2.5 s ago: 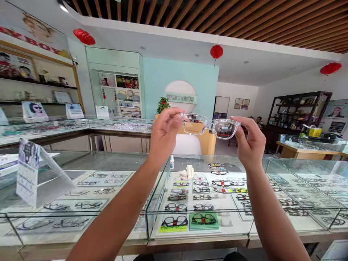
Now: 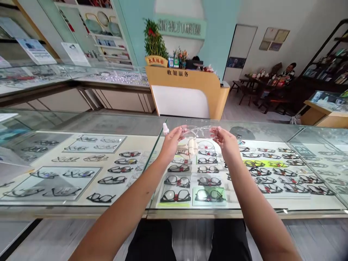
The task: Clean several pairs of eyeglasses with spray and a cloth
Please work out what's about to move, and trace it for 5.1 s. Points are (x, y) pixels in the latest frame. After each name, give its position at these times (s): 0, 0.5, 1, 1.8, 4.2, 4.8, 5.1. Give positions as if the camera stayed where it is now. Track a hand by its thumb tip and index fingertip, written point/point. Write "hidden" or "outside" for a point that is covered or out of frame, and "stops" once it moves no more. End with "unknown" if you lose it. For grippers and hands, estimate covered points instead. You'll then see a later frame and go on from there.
clear-framed eyeglasses: (199, 131) (199, 133) (195, 139) (198, 136) hidden hidden hidden
black-framed eyeglasses: hidden (240, 147) (240, 147) (240, 147) (240, 147) (240, 146) (240, 135)
left hand: (182, 126)/(186, 127) (183, 128)/(187, 128) (184, 129)/(189, 132) (201, 141)/(199, 144) (238, 154)/(236, 152) (236, 147)/(235, 147) (242, 137)/(236, 137)
right hand: (218, 125)/(212, 128) (215, 129)/(211, 131) (208, 136)/(203, 137) (199, 141)/(199, 138) (203, 133)/(202, 138) (202, 135)/(207, 143) (210, 138)/(208, 141)

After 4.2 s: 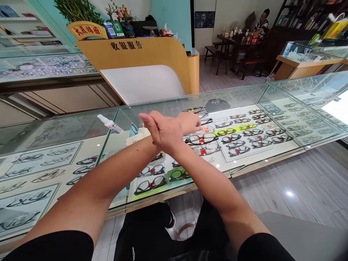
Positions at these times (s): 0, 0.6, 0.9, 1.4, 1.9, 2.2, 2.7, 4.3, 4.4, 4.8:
black-framed eyeglasses: (203, 121) (203, 121) (196, 110) (137, 121) (139, 118) (139, 120) (142, 120) (144, 122) (142, 122) (118, 117)
left hand: (201, 130)/(198, 129) (199, 124)/(199, 124) (196, 112)/(193, 114) (136, 121)/(140, 123) (137, 120)/(143, 122) (136, 120)/(143, 122) (138, 122)/(146, 125) (141, 124)/(148, 127) (138, 123)/(146, 126) (115, 118)/(125, 120)
right hand: (136, 120)/(144, 125) (131, 123)/(149, 129) (136, 125)/(149, 128) (147, 122)/(154, 127) (145, 125)/(148, 126) (150, 124)/(156, 128) (154, 124)/(161, 135) unknown

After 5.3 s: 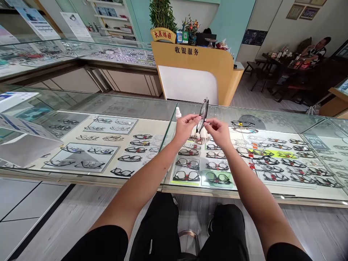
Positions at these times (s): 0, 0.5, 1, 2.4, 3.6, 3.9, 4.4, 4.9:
black-framed eyeglasses: (203, 116) (201, 118) (207, 121) (195, 112) (211, 118) stops
small white spray bottle: (178, 114) (178, 114) (178, 114) (178, 114) (178, 114) (179, 114) (180, 115) (190, 113)
left hand: (203, 117)/(201, 118) (200, 119)/(198, 121) (206, 124)/(203, 125) (197, 114)/(195, 115) (185, 115)/(175, 107) (184, 118)/(178, 111) (182, 119)/(181, 115) (195, 116)/(193, 110)
right hand: (204, 124)/(204, 124) (224, 115)/(223, 113) (207, 122)/(209, 125) (224, 116)/(240, 110) (206, 125)/(205, 119) (204, 127)/(203, 121) (205, 126)/(203, 122) (207, 125)/(205, 124)

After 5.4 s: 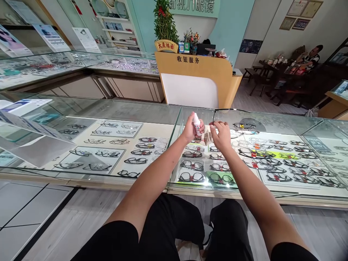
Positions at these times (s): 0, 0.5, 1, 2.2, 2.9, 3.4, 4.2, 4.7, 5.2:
black-framed eyeglasses: (214, 120) (214, 121) (209, 125) (226, 116) (230, 115) stops
small white spray bottle: (197, 124) (195, 122) (201, 123) hidden (189, 117) stops
cream cleaning cloth: (207, 136) (207, 136) (207, 136) (207, 136) (207, 136) (207, 136) (205, 132) (206, 129) (203, 123)
left hand: (194, 108)/(200, 127) (188, 106)/(195, 127) (202, 114)/(199, 130) unknown
right hand: (211, 125)/(208, 127) (212, 123)/(206, 128) (208, 127)/(203, 135) (227, 115)/(217, 118) (230, 113)/(221, 116) (228, 114)/(220, 118) (227, 114)/(218, 118) (228, 114)/(218, 118) (230, 113)/(220, 117)

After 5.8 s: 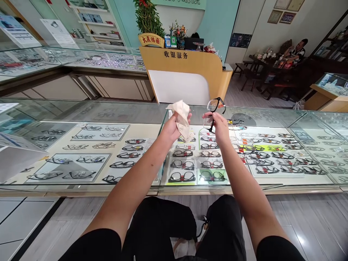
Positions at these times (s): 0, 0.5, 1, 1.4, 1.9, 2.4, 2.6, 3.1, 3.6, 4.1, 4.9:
black-framed eyeglasses: (215, 113) (210, 115) (207, 115) (202, 121) (198, 124) (196, 126) (195, 126) (194, 125) (198, 122) (193, 125) (197, 122)
cream cleaning cloth: (182, 119) (189, 128) (189, 131) (184, 128) (187, 126) (189, 129) (189, 129) (190, 123) (194, 116) (190, 118) (190, 115)
left hand: (181, 109)/(187, 108) (195, 123)/(194, 121) (195, 120)/(193, 121) (185, 114)/(181, 116) (192, 117)/(189, 119) (195, 121)/(185, 128) (194, 123)/(189, 132) (194, 121)/(192, 123) (193, 116)/(190, 117) (192, 117)/(184, 116) (186, 115)/(183, 114)
right hand: (213, 112)/(205, 116) (209, 113)/(202, 119) (207, 115)/(200, 119) (201, 120)/(195, 126) (195, 125)/(190, 130) (192, 127)/(189, 134) (192, 128)/(189, 134) (192, 127)/(187, 133) (196, 124)/(190, 128) (191, 126)/(188, 133) (195, 124)/(189, 128)

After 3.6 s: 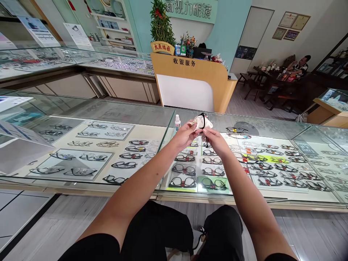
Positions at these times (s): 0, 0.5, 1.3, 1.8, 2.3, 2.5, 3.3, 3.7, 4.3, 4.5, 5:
black-framed eyeglasses: (204, 128) (200, 131) (203, 129) (201, 132) (200, 133) (199, 134) (201, 132) stops
left hand: (201, 122)/(197, 122) (199, 123)/(191, 121) (194, 121)/(190, 120) (201, 125)/(196, 122) (200, 125)/(197, 129) (199, 121)/(197, 129) (201, 124)/(196, 129) (198, 121)/(195, 128) (197, 122)/(195, 127) (202, 130)/(198, 128) (201, 130)/(198, 129)
right hand: (202, 130)/(196, 133) (199, 131)/(194, 138) (202, 130)/(195, 134) (199, 132)/(194, 139) (198, 135)/(193, 142) (195, 136)/(193, 144) (198, 133)/(194, 138) (200, 132)/(195, 141) (200, 133)/(194, 142) (200, 132)/(195, 142) (202, 130)/(196, 141)

